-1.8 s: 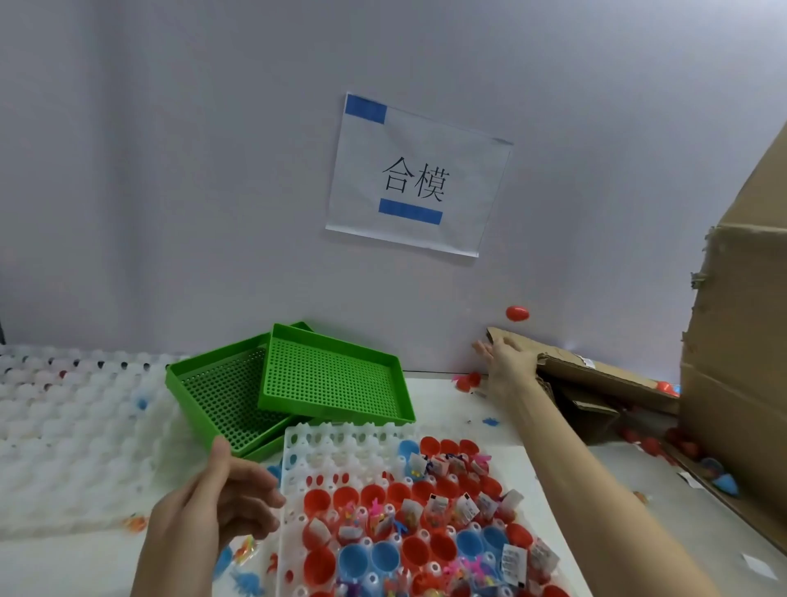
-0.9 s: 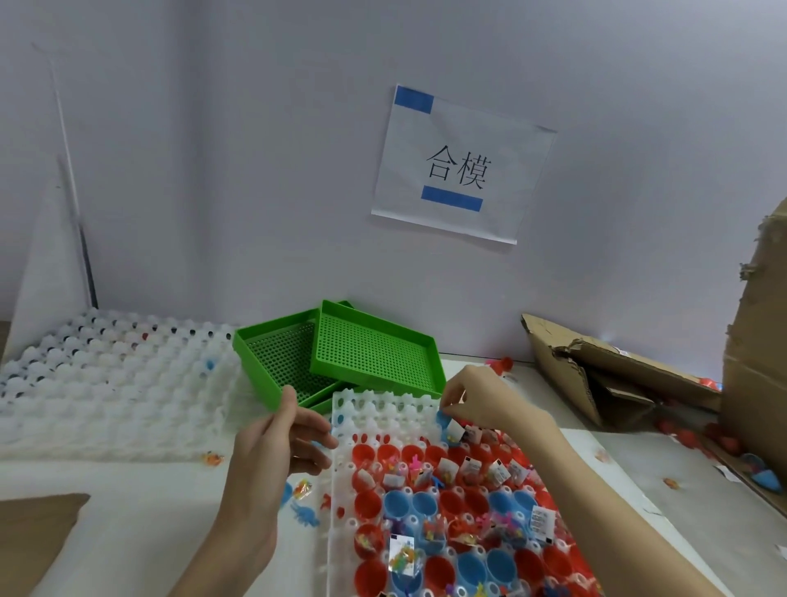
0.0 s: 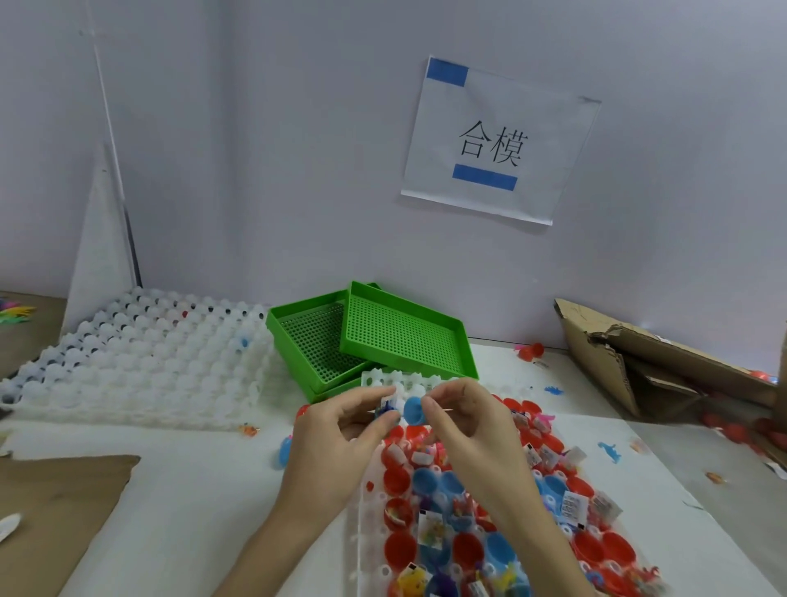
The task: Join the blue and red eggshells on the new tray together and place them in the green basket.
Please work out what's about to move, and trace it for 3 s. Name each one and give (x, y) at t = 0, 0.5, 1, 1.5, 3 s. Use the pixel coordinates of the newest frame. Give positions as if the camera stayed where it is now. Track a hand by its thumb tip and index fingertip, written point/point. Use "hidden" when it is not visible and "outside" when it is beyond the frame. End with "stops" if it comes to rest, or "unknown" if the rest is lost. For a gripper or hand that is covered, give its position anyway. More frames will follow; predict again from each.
blue plastic eggshell: (403, 410) (400, 400) (390, 397) (408, 388) (390, 391)
left hand: (396, 417)/(395, 391) (398, 412)/(401, 389) (391, 403)/(387, 387) (390, 399)/(406, 376) (390, 394)/(380, 374)
right hand: (424, 402)/(427, 401) (411, 399)/(405, 383) (402, 409)/(393, 377) (418, 392)/(416, 368) (402, 402)/(405, 379)

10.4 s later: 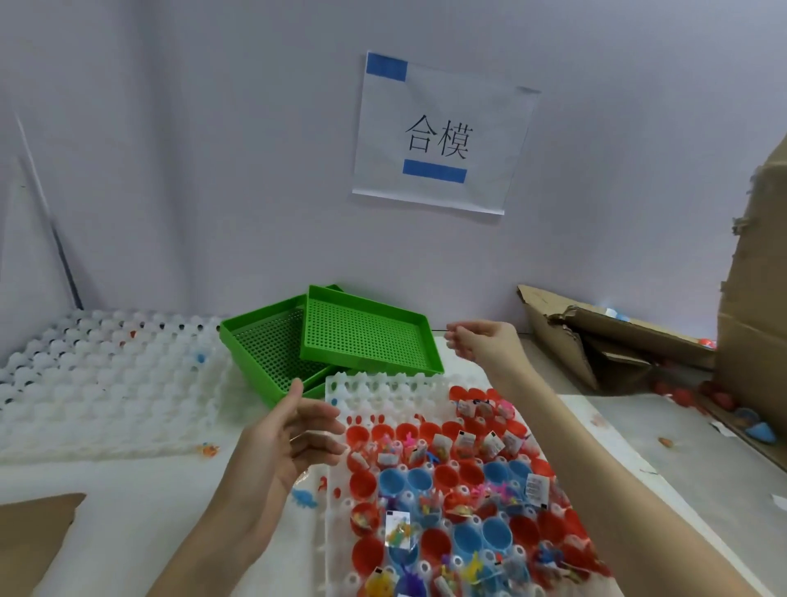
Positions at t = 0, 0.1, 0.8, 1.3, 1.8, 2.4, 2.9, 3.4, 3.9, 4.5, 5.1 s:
red plastic eggshell: (359, 448) (359, 448) (359, 448) (351, 424) (364, 414) (359, 411) (357, 409) (357, 406) (352, 401) (360, 407) (361, 408)
left hand: (299, 384)/(337, 417) (299, 382)/(334, 415) (310, 414)/(327, 424) (356, 437)/(357, 423) (358, 422)/(362, 414) (351, 415)/(360, 406) (345, 409)/(350, 407) (339, 400)/(351, 396) (351, 408)/(346, 385) (363, 410)/(350, 401) (348, 393)/(373, 409)
right hand: (463, 334)/(452, 332) (436, 351)/(424, 353) (353, 422)/(348, 420) (366, 406)/(368, 411) (380, 403)/(387, 403) (375, 406)/(364, 391) (370, 405)/(359, 393) (373, 404)/(364, 387) (371, 401)/(360, 381) (354, 427)/(352, 382) (349, 424)/(350, 388)

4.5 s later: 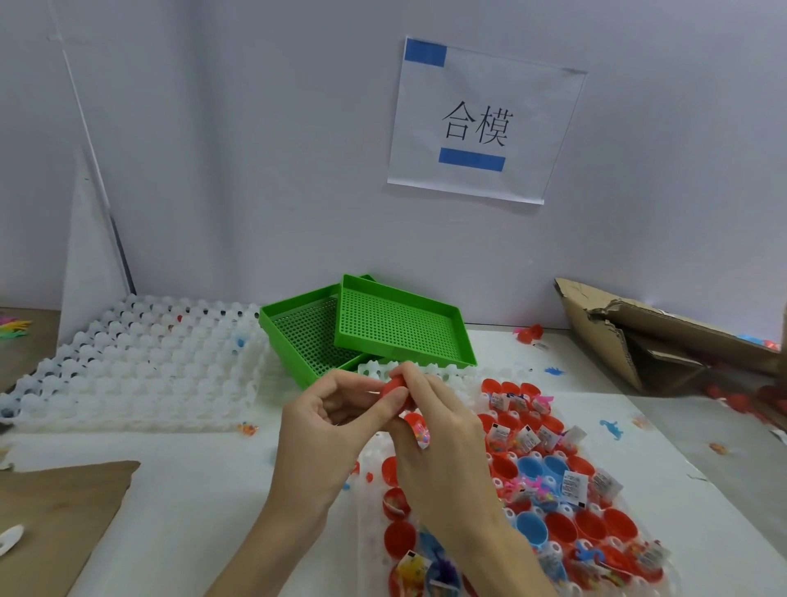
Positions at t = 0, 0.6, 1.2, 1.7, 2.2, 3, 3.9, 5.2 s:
red plastic eggshell: (396, 393) (397, 394) (551, 260) hidden hidden hidden hidden hidden
red plastic eggshell: (418, 438) (418, 438) (418, 438) (418, 438) (411, 406) (394, 402) (383, 400) (387, 393)
left hand: (399, 396)/(386, 387) (384, 378)/(408, 396) (333, 362)/(366, 394) (340, 378)/(361, 406) (397, 423)/(393, 397) (397, 409)/(387, 400) (381, 393)/(380, 381) (381, 395)/(386, 380)
right hand: (389, 413)/(388, 368) (385, 409)/(386, 374) (548, 259)/(538, 261) (443, 359)/(439, 363) (419, 381)/(416, 385) (408, 394)/(401, 380) (396, 388)/(392, 377) (399, 386)/(396, 372)

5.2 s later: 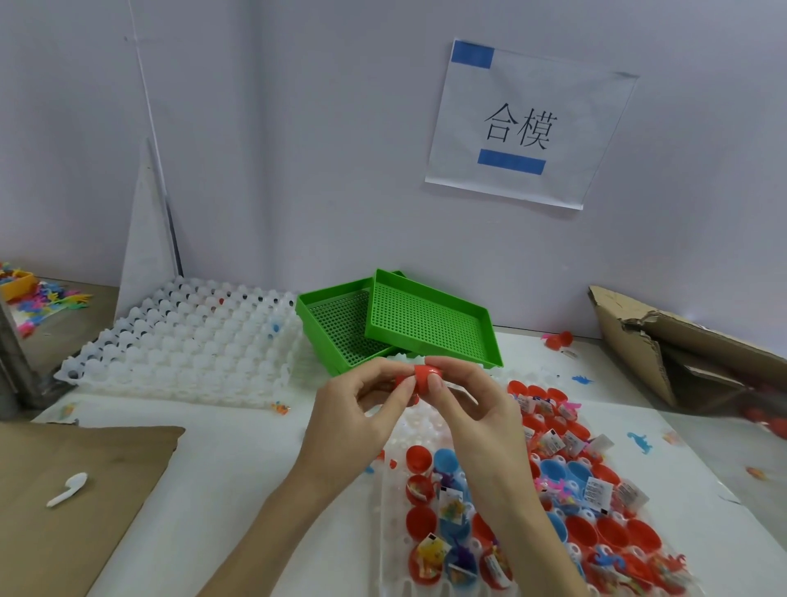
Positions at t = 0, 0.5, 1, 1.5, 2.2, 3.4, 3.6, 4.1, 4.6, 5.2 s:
red plastic eggshell: (421, 380) (416, 375) (414, 373) (422, 379) (425, 388) (424, 383) (422, 384) (423, 387) (572, 262) hidden
left hand: (411, 385)/(417, 371) (419, 389)/(415, 352) (414, 386)/(415, 349) (413, 373)/(423, 363) (430, 380)/(425, 374) (414, 380)/(418, 371) (419, 377)/(417, 372) (411, 378)/(412, 388) (352, 346)/(385, 376) (359, 349)/(389, 390)
right hand: (429, 377)/(427, 363) (429, 374)/(429, 357) (427, 384)/(427, 360) (400, 399)/(422, 334) (413, 405)/(413, 356) (408, 394)/(414, 355) (401, 401)/(421, 340) (400, 400)/(404, 379) (564, 261)/(552, 263) (466, 407)/(459, 405)

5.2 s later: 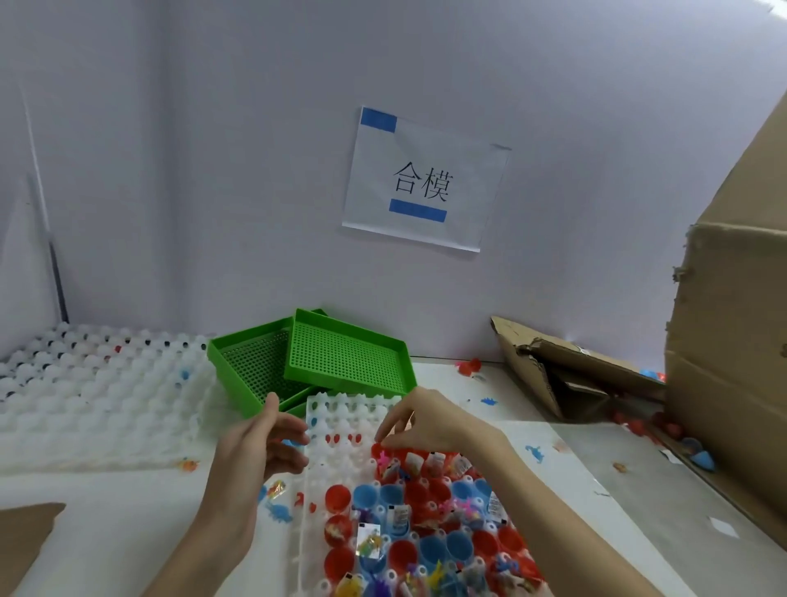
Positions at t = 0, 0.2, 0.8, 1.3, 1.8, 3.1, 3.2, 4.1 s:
red plastic eggshell: (386, 462) (385, 459) (343, 431) (347, 430) (338, 431) (342, 418) (344, 419) (349, 431)
left hand: (274, 394)/(306, 433) (284, 401)/(306, 432) (345, 447)/(340, 432) (340, 431)/(349, 419) (335, 436)/(321, 422) (346, 439)/(341, 396) (347, 440)/(344, 396) (342, 447)/(345, 413)
right hand: (384, 440)/(378, 438) (384, 438)/(379, 438) (361, 408)/(361, 417) (356, 424)/(352, 411) (344, 436)/(345, 417) (362, 422)/(357, 396) (360, 422)/(354, 396) (332, 439)/(328, 421)

